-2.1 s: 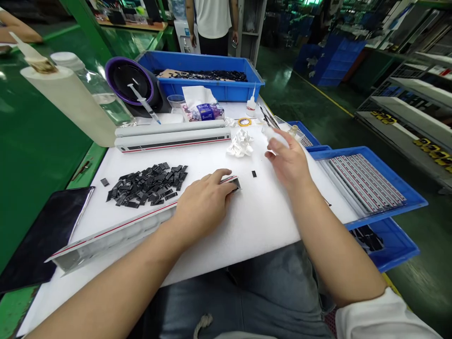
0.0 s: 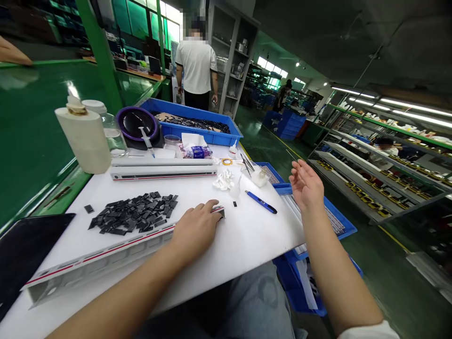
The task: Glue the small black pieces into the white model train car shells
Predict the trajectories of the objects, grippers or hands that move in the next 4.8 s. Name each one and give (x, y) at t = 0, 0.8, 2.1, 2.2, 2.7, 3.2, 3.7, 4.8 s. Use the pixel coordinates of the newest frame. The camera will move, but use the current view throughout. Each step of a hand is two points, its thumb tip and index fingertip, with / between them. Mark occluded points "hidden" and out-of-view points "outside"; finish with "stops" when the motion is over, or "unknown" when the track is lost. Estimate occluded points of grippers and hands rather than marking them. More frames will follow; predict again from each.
white model train car shell with red stripe: (127, 250) (130, 250) (132, 247) (131, 246) (129, 248) (132, 243) (145, 233) (148, 236)
thin metal applicator rod: (292, 157) (264, 168) (232, 210) (233, 209) (273, 156) hidden hidden hidden
left hand: (216, 219)/(219, 222) (214, 219)/(218, 224) (216, 221)/(220, 223) (216, 221)/(220, 222) (215, 219)/(219, 223) (218, 216)/(222, 219) (219, 213)/(221, 213) (219, 216)/(221, 214)
right hand: (300, 168)/(299, 162) (269, 162)/(269, 165) (246, 202)/(244, 204) (250, 202)/(247, 202) (284, 155)/(283, 156) (272, 169)/(275, 166) (239, 203)/(235, 200) (267, 212)/(265, 215)

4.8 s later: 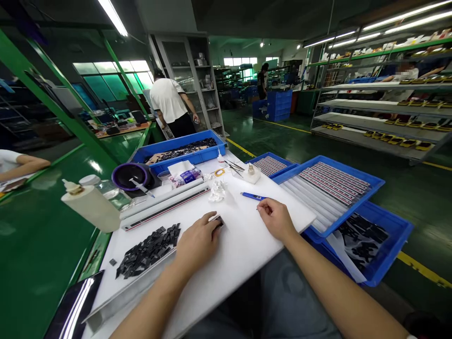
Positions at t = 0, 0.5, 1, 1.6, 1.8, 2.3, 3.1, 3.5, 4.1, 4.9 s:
white model train car shell with red stripe: (155, 270) (214, 249) (217, 250) (222, 245) (217, 247) (212, 245) (216, 242) (220, 238) stops
small translucent glue bottle: (230, 196) (230, 196) (230, 196) (230, 196) (230, 196) (230, 196) (197, 199) (187, 236) (181, 251) (181, 249)
left hand: (216, 228)/(221, 225) (271, 246)/(266, 232) (170, 296)/(169, 261) (164, 290)/(164, 264) (164, 288)/(169, 276) (168, 280)/(171, 283) (180, 275)/(172, 282) (180, 273)/(172, 279) stops
right hand: (259, 207)/(259, 210) (272, 200)/(271, 201) (250, 225)/(250, 223) (169, 285)/(158, 290) (205, 262)/(193, 252) (237, 220)/(235, 206) (189, 199)/(183, 198) (162, 242)/(171, 249) (155, 262)/(167, 269) (155, 260)/(175, 267)

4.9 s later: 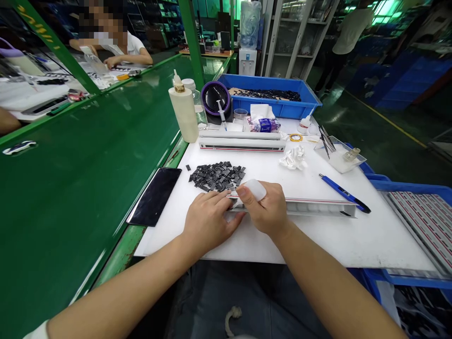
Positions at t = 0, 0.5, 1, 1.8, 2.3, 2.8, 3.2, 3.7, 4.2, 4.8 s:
white model train car shell with red stripe: (291, 206) (292, 206) (292, 206) (293, 206) (287, 206) (282, 206) (280, 205) (281, 206) (284, 208) (290, 208)
small translucent glue bottle: (251, 191) (252, 190) (253, 191) (254, 190) (291, 178) (315, 154) (301, 168) stops
thin metal applicator rod: hidden hidden hidden hidden hidden hidden hidden (349, 141) (390, 159) (237, 207)
right hand: (238, 189)/(250, 206) (239, 188)/(251, 207) (240, 188)/(256, 207) (242, 187)/(257, 206) (302, 166)/(278, 181) (312, 155)/(314, 148) (308, 180)/(306, 165) (357, 143)/(357, 145) (421, 157)/(420, 164) (246, 206)/(246, 213)

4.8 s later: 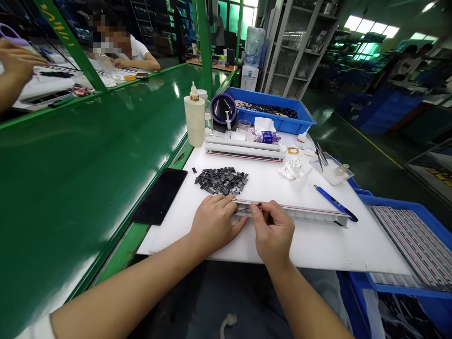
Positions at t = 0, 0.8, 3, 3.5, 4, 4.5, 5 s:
white model train car shell with red stripe: (291, 213) (282, 211) (342, 269) (330, 264) (310, 242) (306, 202) (274, 212)
thin metal applicator rod: (246, 208) (288, 197) hidden hidden hidden hidden hidden
left hand: (245, 214)/(237, 212) (243, 213)/(234, 213) (257, 254)/(247, 239) (247, 237)/(245, 220) (272, 240)/(246, 185) (293, 219)/(306, 199) (273, 216)/(278, 214)
right hand: (254, 208)/(253, 214) (308, 202)/(306, 208) unknown

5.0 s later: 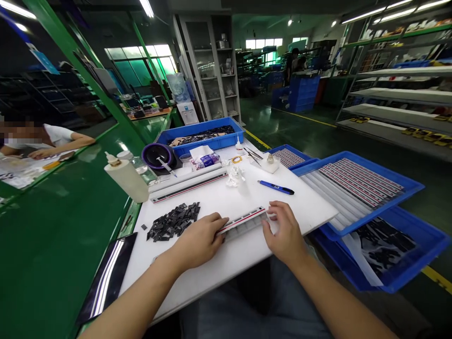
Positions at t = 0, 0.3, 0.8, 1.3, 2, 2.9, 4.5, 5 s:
white model train car shell with red stripe: (222, 229) (222, 229) (223, 229) (223, 229) (222, 228) (216, 239) (201, 243) (205, 235)
small black rectangular piece: hidden hidden hidden hidden hidden (198, 205) (208, 210) (208, 210)
left hand: (223, 233)/(230, 228) (226, 226)/(230, 228) (230, 222)/(233, 225) (228, 226)/(232, 224) (228, 225)/(231, 225) (198, 208)/(195, 212) unknown
right hand: (267, 222)/(264, 213) (257, 226)/(257, 214) (257, 225)/(257, 211) (258, 227)/(259, 212) (257, 226)/(259, 211) (268, 231)/(266, 211) (271, 230)/(267, 208) (324, 269)/(320, 252)

